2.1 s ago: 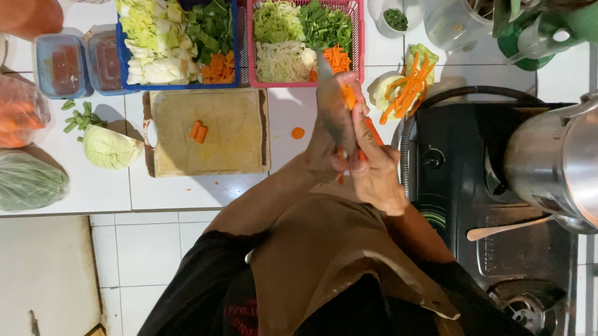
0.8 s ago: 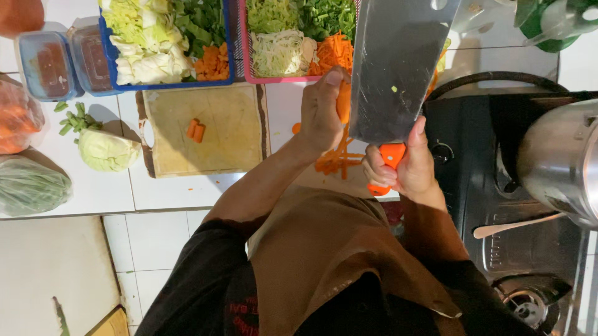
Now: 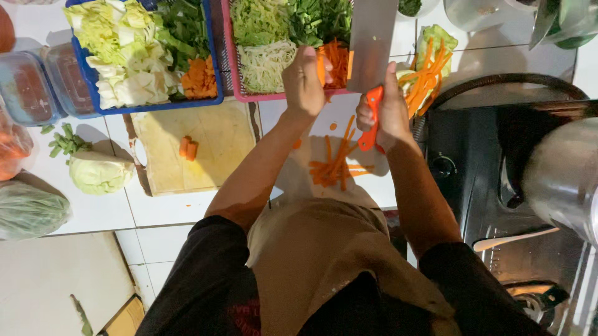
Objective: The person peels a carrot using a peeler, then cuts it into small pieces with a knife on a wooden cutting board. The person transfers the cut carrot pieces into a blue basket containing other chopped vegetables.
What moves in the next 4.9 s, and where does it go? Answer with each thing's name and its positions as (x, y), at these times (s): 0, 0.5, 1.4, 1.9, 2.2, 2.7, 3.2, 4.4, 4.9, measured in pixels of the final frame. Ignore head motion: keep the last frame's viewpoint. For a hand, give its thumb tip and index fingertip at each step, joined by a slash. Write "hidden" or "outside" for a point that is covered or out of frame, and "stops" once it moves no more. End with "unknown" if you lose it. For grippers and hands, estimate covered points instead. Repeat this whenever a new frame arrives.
cleaver with orange handle: (371, 49) (382, 39) (309, 158) (304, 170) (305, 171) (313, 165) (320, 138) (420, 98) (419, 93)
peeled carrot piece: (321, 68) (321, 68) (329, 122) (323, 137) (327, 130) (330, 131) (329, 141) (340, 129) (341, 131)
left hand: (311, 49)/(325, 63) (317, 50)/(318, 58) (342, 123)/(337, 105) (329, 138)/(334, 118) (315, 119)/(341, 117) (324, 123)/(349, 124) (354, 225)/(339, 113) (335, 141)/(341, 96) (334, 139)/(343, 99)
right hand: (400, 64)/(376, 107) (402, 66)/(380, 107) (334, 220)/(349, 142) (328, 230)/(347, 152) (329, 226)/(346, 155) (332, 216)/(348, 144) (342, 193)/(355, 129) (448, 167)/(397, 204) (447, 155)/(392, 196)

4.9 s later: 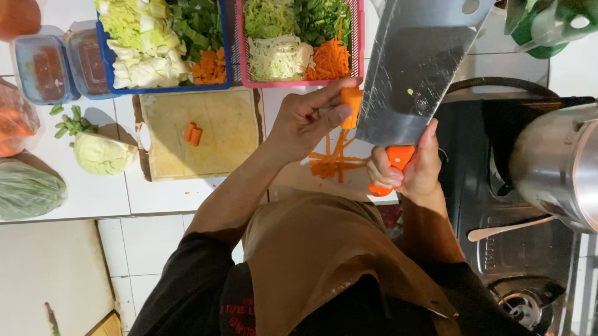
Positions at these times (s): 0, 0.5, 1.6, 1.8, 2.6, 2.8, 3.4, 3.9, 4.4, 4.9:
cleaver with orange handle: (416, 75) (410, 71) (349, 61) (331, 63) (324, 97) (327, 97) (335, 93) (354, 77) (352, 71) (395, 56)
peeled carrot piece: (350, 106) (354, 100) (335, 67) (344, 62) (340, 79) (342, 81) (348, 83) (340, 78) (329, 90) (338, 90)
left hand: (345, 113)/(352, 79) (350, 109)/(355, 78) (323, 53)/(337, 48) (336, 71)/(347, 49) (369, 134)/(353, 62) (366, 141)/(346, 68) (372, 138)/(357, 72) (330, 81)/(343, 64) (316, 78)/(329, 73) (319, 57)/(352, 81)
right hand: (443, 125)/(395, 172) (436, 112)/(395, 159) (366, 102)/(353, 83) (353, 116)/(361, 67) (346, 144)/(357, 90) (347, 134)/(361, 90) (352, 132)/(360, 96) (370, 148)/(348, 105) (383, 136)/(350, 153) (429, 110)/(388, 164)

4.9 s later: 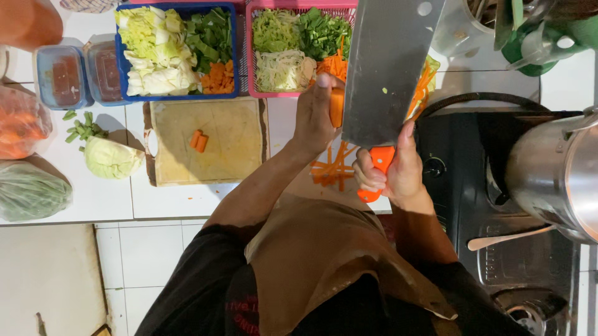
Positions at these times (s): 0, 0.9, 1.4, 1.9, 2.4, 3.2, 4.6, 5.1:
cleaver with orange handle: (388, 77) (398, 72) (363, 51) (361, 55) (372, 46) (268, 162) (249, 162) (250, 159)
peeled carrot piece: (336, 106) (347, 106) hidden hidden hidden (243, 162) (251, 159) (250, 158)
left hand: (319, 77)/(349, 99) (336, 83)/(353, 94) (333, 85)/(338, 75) (337, 118)/(338, 94) (346, 101)/(341, 77) (244, 168)/(242, 158) (248, 160)/(251, 156) (248, 161)/(248, 161)
right hand: (420, 125)/(383, 175) (414, 123)/(374, 163) (385, 69)/(364, 103) (377, 71)/(363, 94) (386, 57)/(369, 82) (292, 189)/(284, 163) (275, 191)/(257, 166) (274, 186)/(256, 161)

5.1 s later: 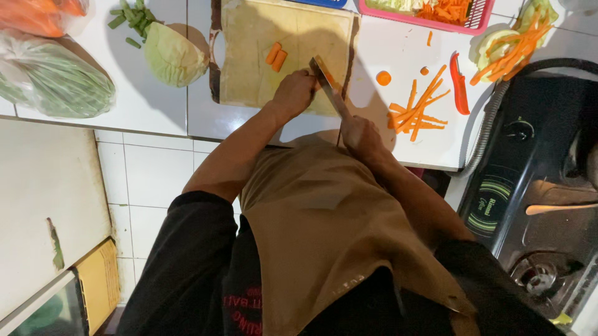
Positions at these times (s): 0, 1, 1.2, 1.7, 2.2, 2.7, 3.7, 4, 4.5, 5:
right hand: (346, 124)/(336, 89) (347, 130)/(338, 95) (343, 134)/(334, 92) (346, 133)/(335, 97) (347, 127)/(338, 93) (343, 137)/(333, 97) (342, 139)/(335, 98) (342, 138)/(332, 100) (348, 129)/(340, 95) (342, 142)/(333, 101)

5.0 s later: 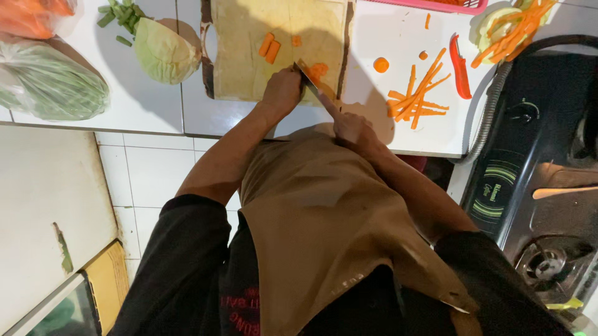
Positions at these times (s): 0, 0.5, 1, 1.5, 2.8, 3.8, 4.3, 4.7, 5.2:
cleaver with orange handle: (315, 87) (340, 58) (365, 60) (354, 41) (361, 73) (344, 63) outside outside (331, 65)
pile of carrot slices: (319, 71) (319, 71) (319, 71) (319, 71) (320, 65) (329, 39) outside outside outside
left hand: (301, 85)/(298, 82) (302, 76)/(292, 62) (366, 116)/(367, 110) (358, 111)/(359, 109) (314, 70)/(313, 27) (329, 55)/(324, 25) outside outside (267, 47)/(264, 45)
right hand: (337, 132)/(326, 91) (369, 107)/(369, 80) (387, 108)/(400, 82) (374, 90)/(389, 60) (371, 110)/(380, 85) (354, 96)/(363, 60) (368, 25)/outside (384, 42)/(398, 9) (343, 110)/(345, 95)

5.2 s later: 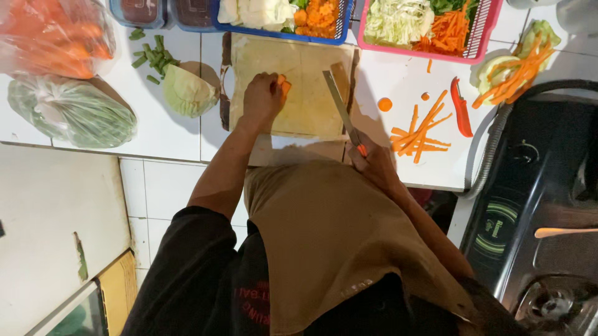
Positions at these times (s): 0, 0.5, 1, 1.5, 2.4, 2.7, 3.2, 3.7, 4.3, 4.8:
cleaver with orange handle: (339, 105) (354, 123) (365, 118) (380, 110) (492, 143) (529, 154) (536, 155) (536, 160) (535, 158) outside
short peeled carrot piece: (281, 81) (297, 96) (330, 110) (372, 119) (515, 151) (554, 158) (574, 153) (583, 159) (576, 158) (583, 157)
left hand: (281, 86)/(278, 83) (299, 103)/(295, 98) (332, 116)/(330, 107) (336, 101)/(342, 98) (518, 158)/(534, 138) (567, 174)/(575, 139) (578, 206)/(580, 137) (584, 213)/outside (568, 206)/(591, 164) (577, 163)/outside
right hand: (350, 146)/(351, 131) (364, 161)/(367, 156) (375, 150)/(378, 138) (386, 146)/(383, 127) (490, 196)/(505, 159) (525, 207)/(549, 166) (539, 207)/(561, 164) (533, 206)/(561, 169) (533, 205)/(554, 170) outside/(540, 205)

